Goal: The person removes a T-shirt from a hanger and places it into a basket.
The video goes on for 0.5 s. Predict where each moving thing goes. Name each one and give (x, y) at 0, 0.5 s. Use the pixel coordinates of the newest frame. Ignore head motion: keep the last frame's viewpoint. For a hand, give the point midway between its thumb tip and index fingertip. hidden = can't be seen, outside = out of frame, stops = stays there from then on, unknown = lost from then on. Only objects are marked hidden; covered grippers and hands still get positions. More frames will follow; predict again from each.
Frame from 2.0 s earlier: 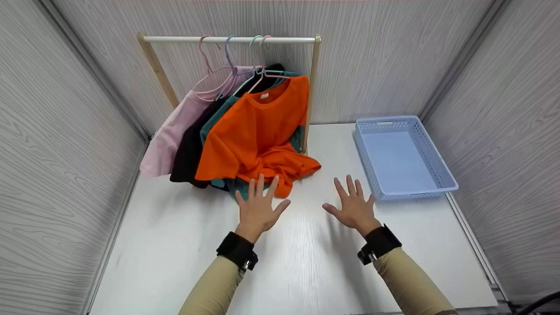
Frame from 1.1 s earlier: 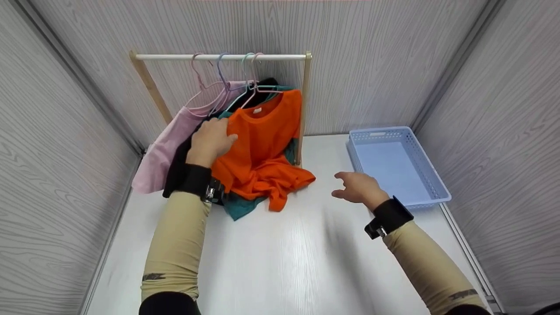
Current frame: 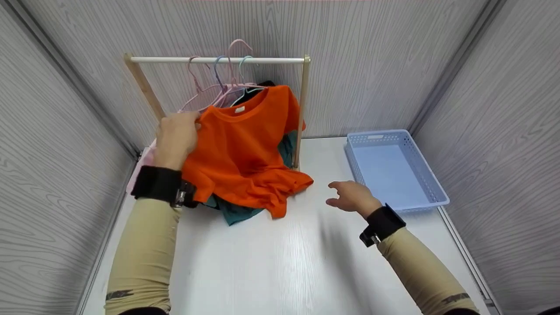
orange T-shirt: (245, 151) (240, 178)
pink wire hanger: (234, 88) (241, 130)
left hand: (196, 120) (190, 147)

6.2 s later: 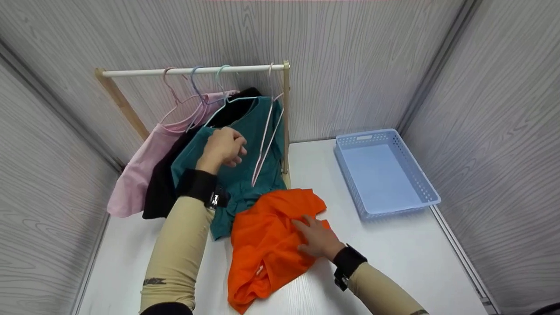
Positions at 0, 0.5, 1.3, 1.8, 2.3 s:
orange T-shirt: (271, 241) (290, 252) (308, 248) (318, 210) (350, 159)
left hand: (241, 140) (237, 201) (246, 216) stops
right hand: (291, 231) (317, 239) (307, 237) (324, 190) (361, 145)

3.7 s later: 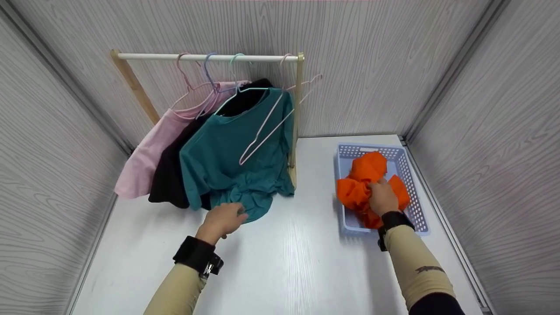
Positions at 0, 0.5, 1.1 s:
left hand: (242, 209) (229, 178) (195, 127)
right hand: (365, 188) (364, 195) (339, 189)

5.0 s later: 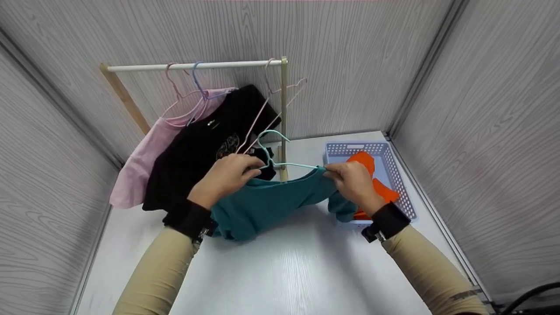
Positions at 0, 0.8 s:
mint green wire hanger: (272, 164) (245, 166)
left hand: (259, 166) (239, 172)
right hand: (320, 166) (330, 172)

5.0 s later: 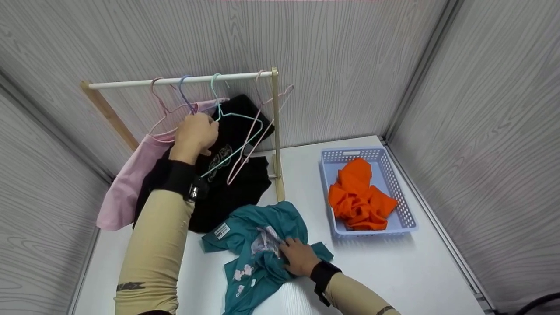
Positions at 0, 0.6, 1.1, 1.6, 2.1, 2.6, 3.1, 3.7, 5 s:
teal T-shirt: (261, 249) (281, 252) (275, 254) (274, 263) (303, 216) (356, 184) (360, 197) (354, 203) (365, 218)
black printed T-shirt: (220, 171) (220, 171) (220, 171) (220, 171) (220, 171) (220, 171) (220, 171) (220, 171) (211, 179)
left hand: (212, 122) (190, 151) (193, 209) (216, 217) (214, 215) (211, 216) (214, 223) (199, 212) (179, 156)
right hand: (279, 253) (296, 236) (275, 253) (281, 245) (310, 188) (372, 156) (364, 205) (358, 193) (300, 231)

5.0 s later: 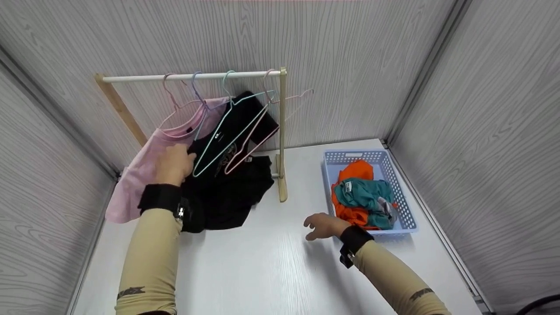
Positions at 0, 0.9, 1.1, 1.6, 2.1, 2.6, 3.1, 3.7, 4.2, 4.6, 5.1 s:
black printed T-shirt: (223, 168) (202, 178) (198, 192) (201, 210) (212, 213) (258, 212) (269, 215) (267, 224) (266, 222) (265, 223) (259, 228)
blue wire hanger: (206, 108) (174, 133) (171, 146) (175, 192) (202, 191) (264, 170) (278, 167) (263, 187) (244, 187) (244, 183) (263, 174)
left hand: (187, 150) (148, 163) (137, 177) (129, 206) (159, 199) (215, 177) (237, 182) (256, 186) (239, 190) (239, 187) (261, 176)
right hand: (302, 229) (304, 236) (304, 237) (305, 236) (300, 200) (309, 180) (323, 174) (313, 181) (331, 181) (323, 183) (277, 210)

